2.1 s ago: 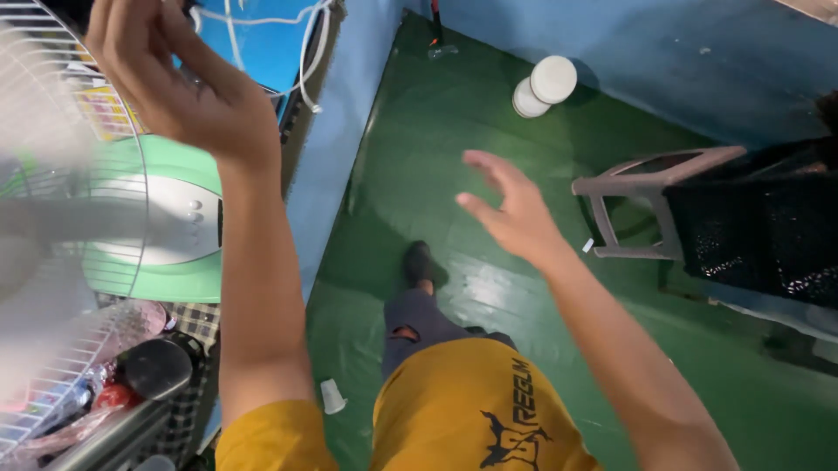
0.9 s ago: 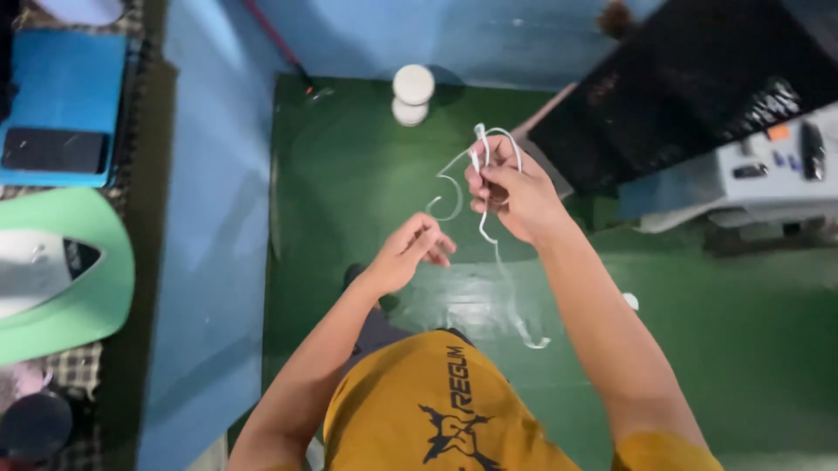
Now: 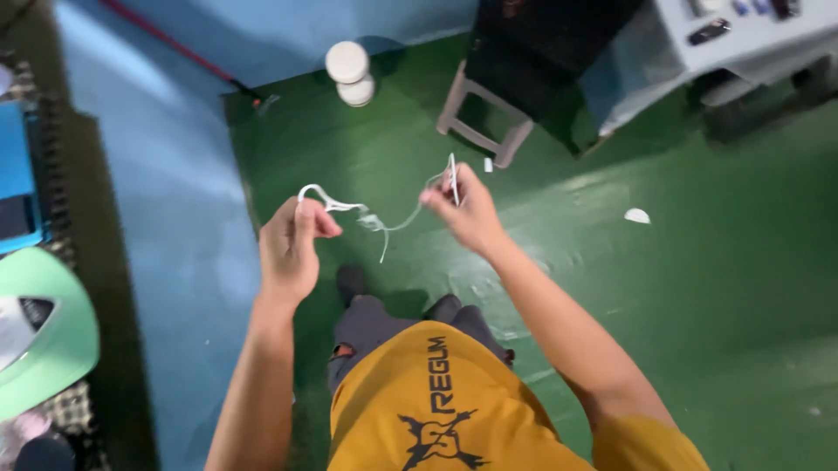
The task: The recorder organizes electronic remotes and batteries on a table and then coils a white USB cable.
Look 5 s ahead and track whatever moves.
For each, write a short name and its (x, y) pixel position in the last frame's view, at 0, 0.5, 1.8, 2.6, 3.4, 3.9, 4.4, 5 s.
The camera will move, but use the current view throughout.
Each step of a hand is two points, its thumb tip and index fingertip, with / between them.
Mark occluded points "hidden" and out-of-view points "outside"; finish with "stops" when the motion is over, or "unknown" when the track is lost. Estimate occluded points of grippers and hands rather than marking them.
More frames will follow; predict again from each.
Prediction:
thin white USB cable: (419, 207) (366, 200) (230, 198) (283, 194) (604, 271) (591, 320) (700, 381) (750, 307)
thick white USB cable: (334, 204) (230, 224) hidden outside hidden hidden hidden hidden
left hand: (307, 202)/(328, 221) (228, 209)/(255, 218) unknown
right hand: (427, 195)/(448, 192) (343, 234)/(367, 212) (248, 202)/(268, 216) (282, 203)/(289, 203) (678, 282)/(667, 251) (613, 336)/(586, 338) (760, 388)/(753, 369) (775, 337)/(750, 337)

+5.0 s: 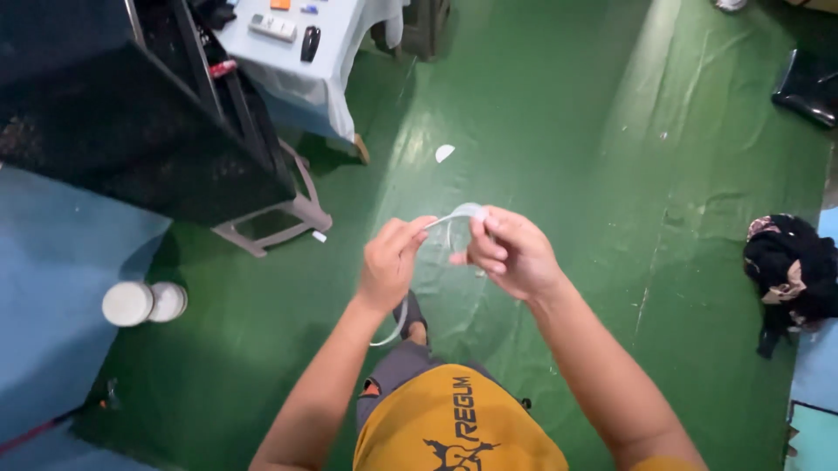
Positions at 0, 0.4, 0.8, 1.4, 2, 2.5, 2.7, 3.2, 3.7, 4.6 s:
thin white USB cable: (456, 216) (436, 135) (409, 146) (472, 60) (542, 6) outside outside outside outside outside
left hand: (426, 239)/(430, 221) (408, 214)/(420, 195) (394, 171)/(396, 162) (430, 144)/(441, 125) (487, 48)/(495, 49) (544, 38)/(532, 6) (546, 13)/outside (525, 2)/outside outside outside
right hand: (483, 222)/(474, 237) (427, 171)/(427, 166) (446, 170)/(446, 193) (457, 124)/(454, 123) (526, 43)/(515, 58) (553, 22)/(541, 31) (567, 19)/(554, 32) (537, 3)/(527, 18) outside/(508, 1) outside

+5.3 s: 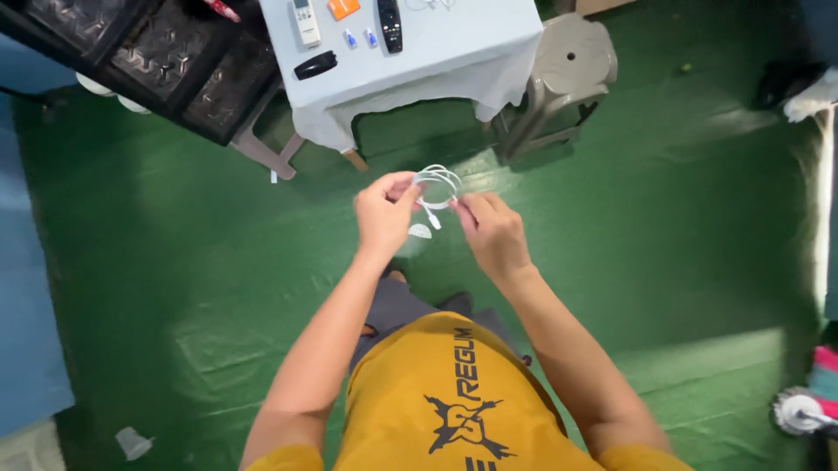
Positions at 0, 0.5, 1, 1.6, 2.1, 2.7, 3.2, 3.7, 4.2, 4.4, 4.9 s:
thin white USB cable: (436, 190) (423, 188) (386, 215) (480, 68) outside outside stops
left hand: (418, 184)/(417, 174) (406, 177)/(405, 163) (370, 201)/(371, 187) (351, 194)/(351, 184) (389, 171)/(385, 161) (407, 153)/(400, 144) (402, 155)/(396, 145) (266, 193)/(253, 176) (134, 249)/(116, 230) (85, 270)/(64, 249) outside
right hand: (457, 204)/(466, 198) (446, 194)/(453, 172) (404, 208)/(402, 203) (490, 75)/(490, 75) outside (483, 3)/(484, 1) (469, 10)/outside (330, 43)/(314, 3) (197, 98)/(173, 62) (130, 123)/(103, 90) outside

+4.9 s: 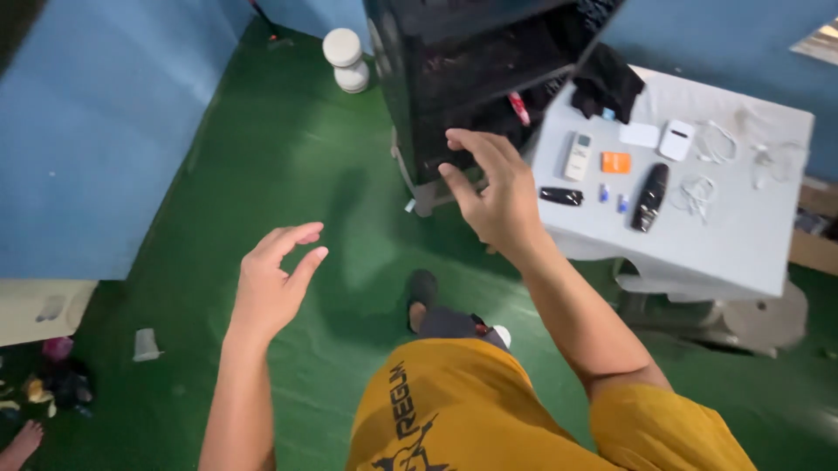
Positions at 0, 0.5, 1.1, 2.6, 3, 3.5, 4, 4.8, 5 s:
thick white USB cable: hidden hidden hidden outside outside outside outside (16, 43) (42, 136)
left hand: (322, 252)/(319, 224) (262, 161)/(254, 134) (201, 77)/(183, 38) outside outside outside outside (114, 74)/(121, 66) (144, 115)/(154, 113)
right hand: (446, 170)/(454, 134) (345, 98)/(342, 58) (312, 55)/(312, 11) (68, 58)/(62, 13) (15, 21)/outside outside (59, 18)/outside (139, 99)/(137, 80) (173, 144)/(171, 138)

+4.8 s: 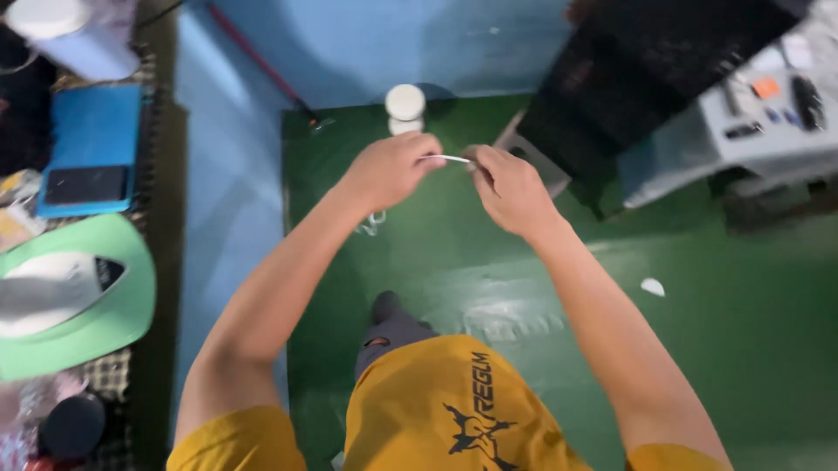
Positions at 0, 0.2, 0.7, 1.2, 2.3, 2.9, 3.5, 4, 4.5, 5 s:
thick white USB cable: (443, 158) (504, 229) (691, 243) (810, 281) outside outside outside outside outside outside
left hand: (440, 162)/(433, 154) (496, 182)/(489, 178) (579, 246)/(581, 240) (672, 315)/(685, 304) (799, 207)/(815, 196) outside outside outside outside outside
right hand: (474, 172)/(463, 157) (524, 196)/(516, 192) (738, 224)/(719, 229) (725, 287)/(738, 277) outside outside outside outside outside outside

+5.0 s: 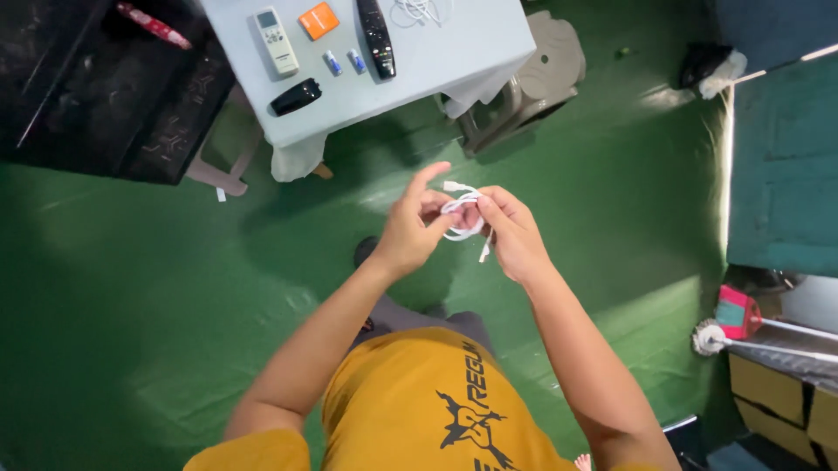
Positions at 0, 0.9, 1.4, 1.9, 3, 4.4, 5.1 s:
thick white USB cable: (463, 216) (540, 204) (554, 229) (474, 321) (364, 402) (588, 252) (540, 184)
left hand: (458, 217)/(453, 172) (536, 206)/(544, 187) (538, 246)/(541, 234) (468, 318)/(460, 300) (345, 399)/(336, 381) (579, 254)/(575, 233) (528, 176)/(522, 161)
right hand: (484, 199)/(467, 204) (541, 201)/(533, 202) (557, 225)/(545, 219) (498, 301)/(485, 295) (418, 393)/(418, 376) (594, 246)/(578, 235) (571, 184)/(565, 171)

